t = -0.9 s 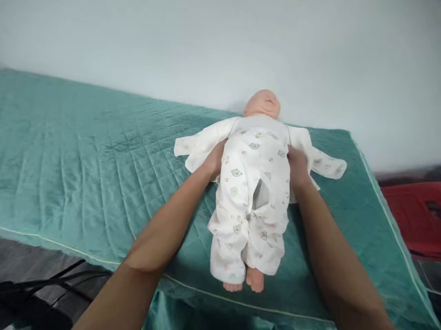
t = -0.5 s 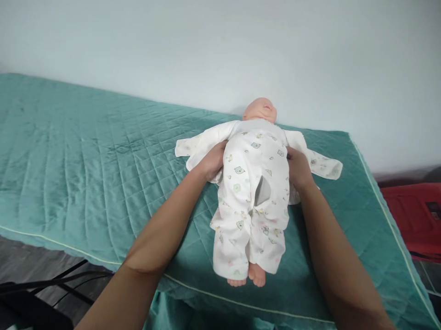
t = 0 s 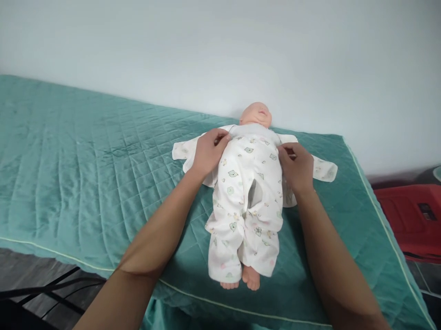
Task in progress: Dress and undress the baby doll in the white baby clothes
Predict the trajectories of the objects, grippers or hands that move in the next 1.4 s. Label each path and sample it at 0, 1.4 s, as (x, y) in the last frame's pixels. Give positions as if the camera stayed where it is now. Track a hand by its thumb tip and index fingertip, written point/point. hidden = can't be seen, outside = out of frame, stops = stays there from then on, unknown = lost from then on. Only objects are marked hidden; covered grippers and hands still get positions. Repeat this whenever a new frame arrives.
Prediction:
white patterned baby pants: (246, 204) (247, 194)
left hand: (227, 137)/(230, 136) (242, 130)/(248, 129)
right hand: (281, 148)/(278, 150) (267, 134)/(263, 133)

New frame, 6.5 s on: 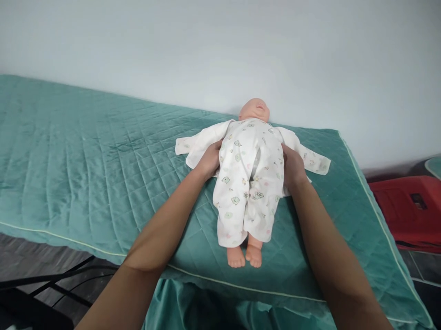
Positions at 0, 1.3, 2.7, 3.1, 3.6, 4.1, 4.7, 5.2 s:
baby doll: (252, 167) (253, 176) (253, 176) (253, 176) (253, 176) (253, 176) (250, 173) (250, 171)
white patterned baby pants: (249, 180) (260, 211) (274, 243) (274, 278) (260, 238) (248, 227) (248, 195) (249, 191)
left hand: (234, 148)/(238, 146) (223, 252)/(235, 247) (252, 240)/(259, 238) (252, 285)/(264, 286) (239, 275)/(235, 275) (219, 270)/(220, 269) (232, 186)/(236, 174) (238, 186)/(239, 177)
right hand: (281, 141)/(266, 146) (242, 240)/(240, 236) (292, 270)/(286, 272) (295, 297)/(290, 301) (257, 278)/(251, 267) (263, 270)/(263, 269) (260, 192)/(254, 185) (258, 190)/(254, 184)

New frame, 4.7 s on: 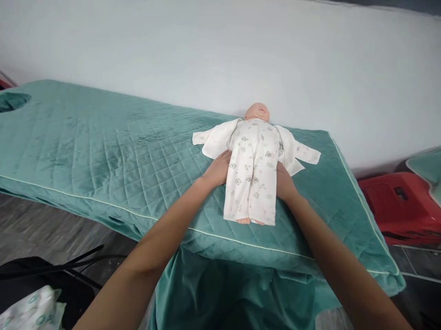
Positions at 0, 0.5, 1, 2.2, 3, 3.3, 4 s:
white patterned baby pants: (252, 171) (253, 168) (255, 172) (251, 192) stops
left hand: (238, 169)/(242, 160) (244, 169)/(245, 162) (234, 170)/(238, 169) (213, 156)/(202, 147) (230, 143)/(232, 142) (254, 165)/(253, 168) (255, 119)/(255, 122)
right hand: (262, 175)/(256, 170) (260, 173)/(256, 169) (265, 176)/(262, 171) (293, 170)/(301, 169) (270, 170)/(268, 169) (268, 168)/(266, 169) (265, 124)/(270, 129)

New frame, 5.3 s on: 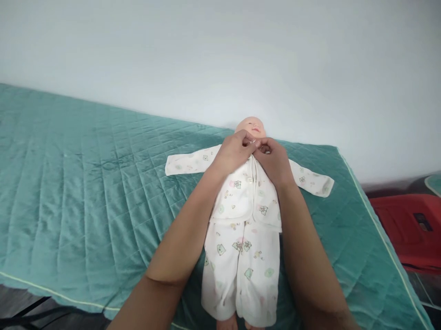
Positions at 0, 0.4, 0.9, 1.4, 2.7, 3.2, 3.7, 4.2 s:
left hand: (257, 142)/(255, 144) (250, 149)/(254, 140) (247, 147)/(257, 147) (249, 142)/(258, 144) (250, 152)/(253, 156) (250, 166)/(250, 165) stops
right hand: (254, 149)/(254, 146) (252, 151)/(255, 146) (257, 151)/(256, 151) (259, 153)/(251, 154) (255, 165)/(262, 167) (256, 171)/(259, 169) (261, 166)/(260, 167) (255, 166)/(254, 164)

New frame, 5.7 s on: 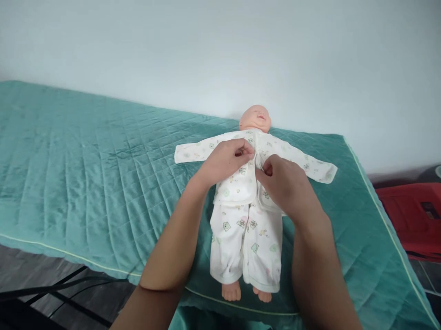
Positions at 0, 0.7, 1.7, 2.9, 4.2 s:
left hand: (252, 156)/(254, 160) (259, 167)/(257, 170) (259, 171)/(254, 170) (253, 171)/(252, 169) (247, 148)/(251, 148)
right hand: (261, 171)/(271, 177) (263, 158)/(271, 172) (261, 157)/(259, 168) (254, 167)/(257, 166) (259, 155)/(258, 138)

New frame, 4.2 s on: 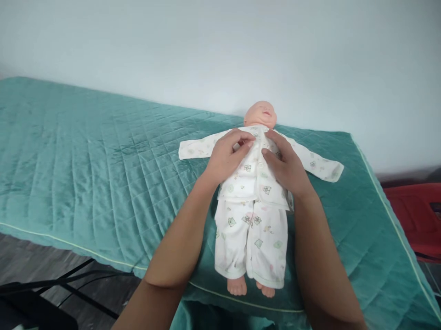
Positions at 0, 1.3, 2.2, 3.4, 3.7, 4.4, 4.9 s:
white patterned baby pants: (252, 239) (252, 239) (248, 241) (258, 242) (257, 238) (257, 243) (256, 247)
white long-sleeved baby shirt: (256, 166) (256, 163) (267, 181) stops
left hand: (253, 144)/(257, 143) (221, 143)/(223, 131) (206, 240)/(209, 222) (259, 306)/(260, 284) (277, 299)/(273, 285) (267, 305)/(265, 303) (248, 303)/(247, 280)
right hand: (264, 151)/(264, 133) (288, 149)/(288, 139) (256, 271)/(255, 260) (284, 286)/(280, 268) (281, 282)/(282, 286) (287, 298)/(286, 305) (293, 281)/(289, 281)

